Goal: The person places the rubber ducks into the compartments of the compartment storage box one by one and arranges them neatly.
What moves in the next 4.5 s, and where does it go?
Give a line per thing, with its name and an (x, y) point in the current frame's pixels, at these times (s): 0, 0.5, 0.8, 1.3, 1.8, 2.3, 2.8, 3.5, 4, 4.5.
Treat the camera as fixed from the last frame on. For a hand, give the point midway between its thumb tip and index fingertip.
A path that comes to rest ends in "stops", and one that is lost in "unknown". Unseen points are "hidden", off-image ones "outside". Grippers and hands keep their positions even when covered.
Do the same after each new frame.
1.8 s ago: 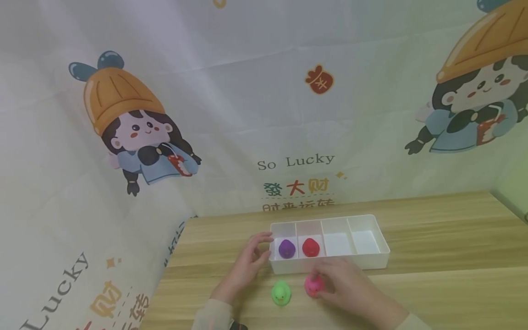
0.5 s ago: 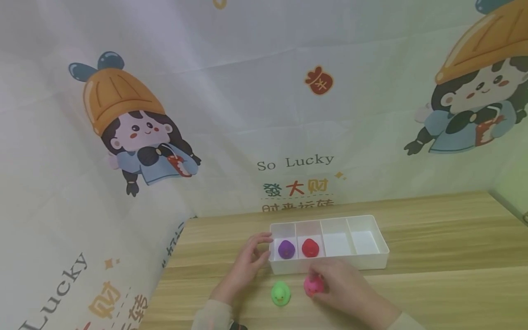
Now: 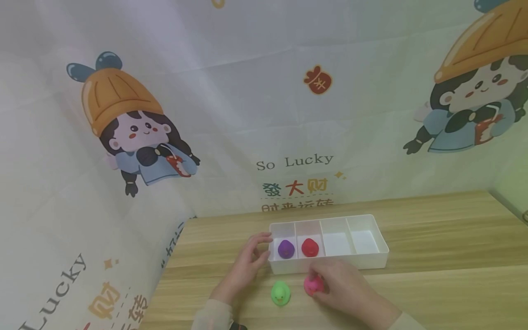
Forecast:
pink rubber duck: (314, 286) (314, 286) (312, 287) (313, 279) (316, 273) (319, 268) (324, 261) (331, 253) (333, 249) (336, 246)
right hand: (302, 277) (302, 278) (300, 277) (300, 273) (304, 268) (307, 260) (313, 254) (318, 248) (322, 244) (323, 241)

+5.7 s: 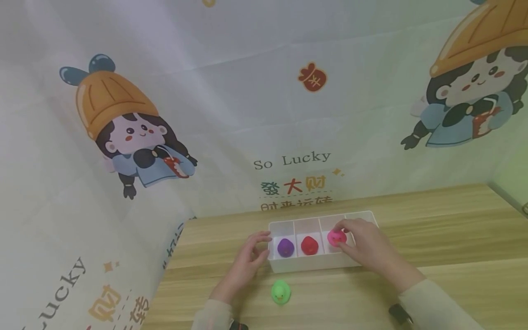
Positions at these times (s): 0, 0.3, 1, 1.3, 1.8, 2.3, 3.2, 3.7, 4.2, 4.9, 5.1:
right hand: (322, 233) (322, 233) (320, 233) (321, 233) (321, 234) (321, 234) (323, 230) (325, 228) (320, 236) (309, 250) (306, 256)

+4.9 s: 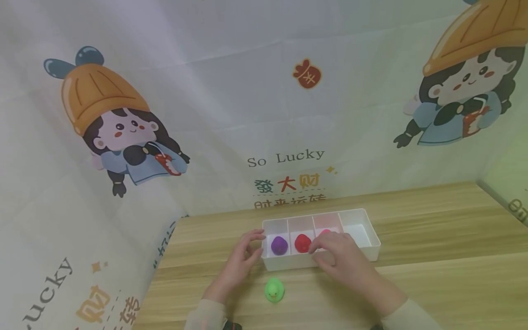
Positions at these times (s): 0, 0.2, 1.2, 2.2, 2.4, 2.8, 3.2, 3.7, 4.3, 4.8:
right hand: (303, 248) (299, 254) (288, 268) (277, 274) (275, 274) (271, 277) (269, 279) (267, 281) stops

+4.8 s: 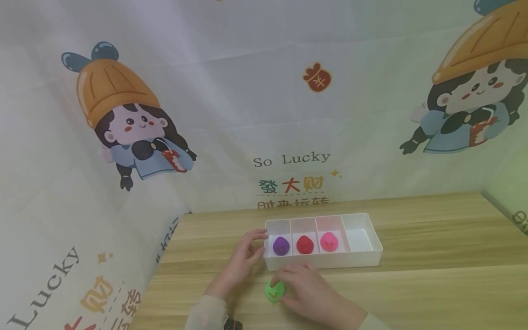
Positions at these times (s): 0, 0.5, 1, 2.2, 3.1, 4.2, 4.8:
green rubber duck: (275, 291) (275, 290) (275, 290) (273, 289) (281, 280) (304, 249) (322, 245)
right hand: (269, 283) (269, 284) (269, 282) (265, 281) (272, 272) (296, 246) (314, 241)

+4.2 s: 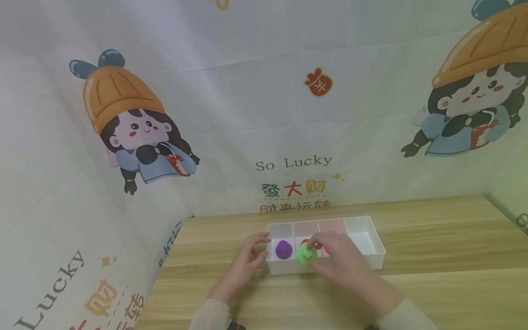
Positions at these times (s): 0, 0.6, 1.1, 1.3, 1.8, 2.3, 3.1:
green rubber duck: (307, 252) (325, 248) (346, 238) (351, 236) (360, 234) (362, 240) (362, 242)
right hand: (299, 249) (317, 244) (334, 233) (339, 231) (347, 228) (348, 231) (346, 236)

